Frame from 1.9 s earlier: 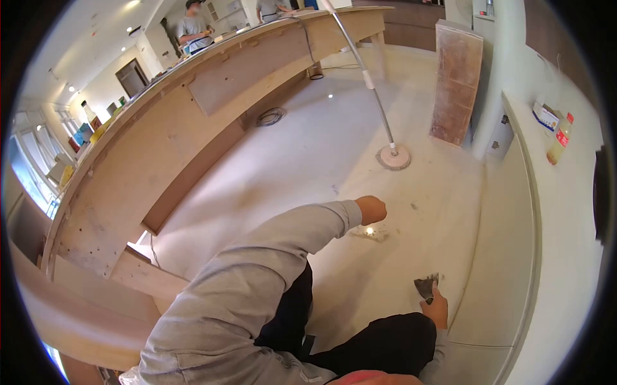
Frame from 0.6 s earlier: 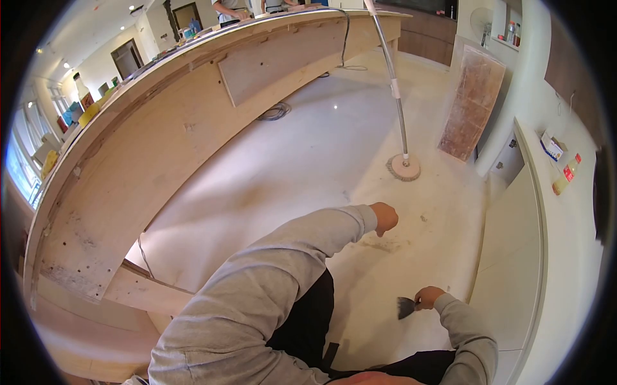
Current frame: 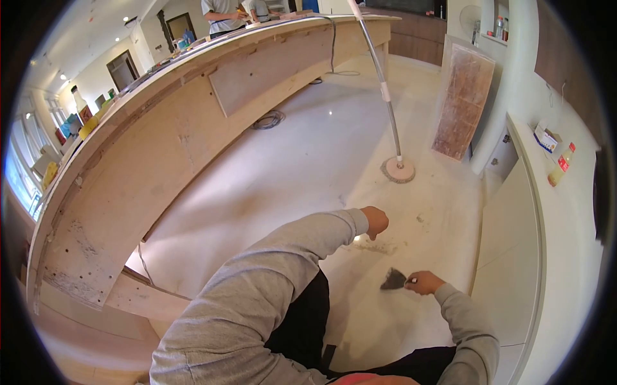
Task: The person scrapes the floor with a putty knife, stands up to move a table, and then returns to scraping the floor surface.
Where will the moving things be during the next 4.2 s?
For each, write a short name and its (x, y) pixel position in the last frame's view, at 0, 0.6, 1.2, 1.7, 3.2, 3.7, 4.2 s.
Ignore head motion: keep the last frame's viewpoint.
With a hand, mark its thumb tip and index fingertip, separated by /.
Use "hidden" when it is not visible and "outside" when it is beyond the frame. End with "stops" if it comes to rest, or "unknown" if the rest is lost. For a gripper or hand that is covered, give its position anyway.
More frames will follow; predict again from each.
putty knife with black and yellow handle: (404, 280) (410, 246) (405, 248) (402, 251) (416, 259) (406, 250) (409, 246)
left hand: (370, 239)/(373, 232) (396, 234)/(390, 224) (398, 225)/(389, 231) (397, 226)/(397, 227) (392, 230)/(389, 226) (400, 242)/(398, 241) (405, 236)/(407, 236)
right hand: (408, 288)/(411, 283) (411, 254)/(415, 253) (406, 257)/(409, 255) (400, 258)/(404, 254) (418, 267)/(428, 267) (409, 272)/(417, 267) (413, 265)/(418, 258)

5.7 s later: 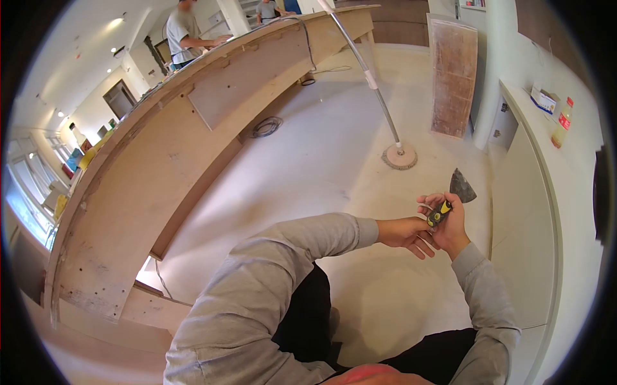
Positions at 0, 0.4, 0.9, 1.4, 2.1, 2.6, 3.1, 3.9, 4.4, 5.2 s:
putty knife with black and yellow handle: (450, 200) (449, 201) (449, 202) (448, 204) (447, 206) (446, 208) (438, 227) (421, 229) (419, 231) (457, 316)
left hand: (435, 226)/(440, 238) (438, 222)/(437, 230) (435, 228)/(436, 236) (435, 230)/(434, 232) (435, 226)/(433, 232) (436, 231)/(432, 238) (417, 223)/(411, 222) (417, 218)/(409, 204) (419, 214)/(412, 200) (376, 250)/(383, 239)
right hand: (447, 192)/(432, 200) (445, 193)/(427, 199) (445, 196)/(428, 199) (443, 198)/(426, 199) (441, 198)/(427, 201) (441, 200)/(426, 204) (432, 233)/(433, 233) (422, 236)/(414, 232) (420, 237)/(411, 233) (455, 324)/(460, 314)

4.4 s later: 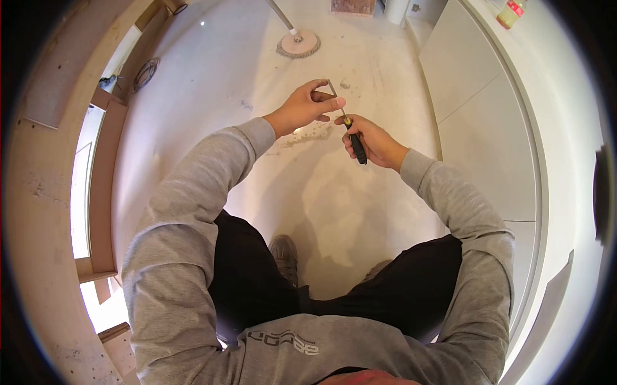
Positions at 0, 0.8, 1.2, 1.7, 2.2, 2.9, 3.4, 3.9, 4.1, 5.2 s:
putty knife with black and yellow handle: (347, 121) (422, 206) (425, 227) (418, 210) (420, 179) (416, 179) (411, 185) (412, 180) (412, 169) (405, 171)
left hand: (342, 100)/(327, 85) (301, 157)/(305, 141) (293, 168)/(298, 155) (316, 179)/(319, 169) (313, 175)/(317, 166) (402, 176)/(395, 184) (410, 171)/(409, 178) (407, 159)/(404, 172) (409, 156)/(406, 169) (397, 150)/(392, 160)
right hand: (351, 128)/(338, 126) (424, 215)/(425, 204) (423, 233)/(424, 227) (420, 215)/(420, 206) (421, 179)/(420, 179) (414, 184)/(420, 174) (417, 174)/(410, 181) (414, 165)/(409, 173) (413, 159)/(408, 167) (405, 152)/(401, 160)

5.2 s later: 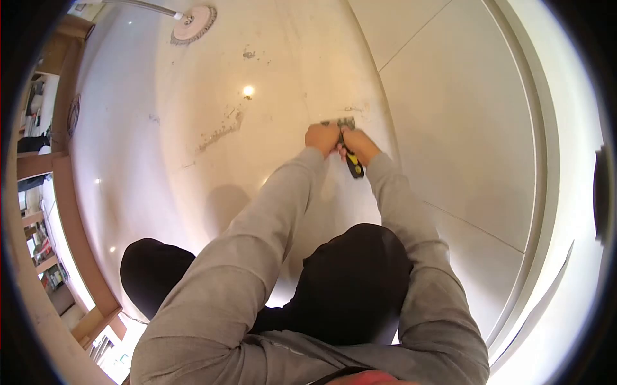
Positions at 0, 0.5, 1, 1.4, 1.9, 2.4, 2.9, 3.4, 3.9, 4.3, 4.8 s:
putty knife with black and yellow handle: (346, 144) (338, 124) (326, 131) (357, 161) (335, 145) (319, 128) (381, 191) (333, 113) (385, 250) (376, 211) (375, 195)
left hand: (332, 118)/(329, 131) (326, 109)/(329, 118) (320, 144)/(319, 159) (160, 141)/(153, 139) (176, 203)/(175, 197) (177, 201)/(175, 196) (195, 216)/(187, 221) (191, 212)/(185, 219) (180, 177)/(172, 178) (215, 201)/(210, 197) (236, 188)/(234, 183)
right hand: (341, 121)/(337, 135) (333, 109)/(330, 122) (318, 115)/(320, 129) (349, 149)/(351, 149) (330, 141)/(333, 124) (312, 127)/(317, 112) (369, 185)/(385, 167) (322, 111)/(335, 95) (372, 246)/(387, 228) (363, 206)/(378, 190) (363, 195)/(380, 182)

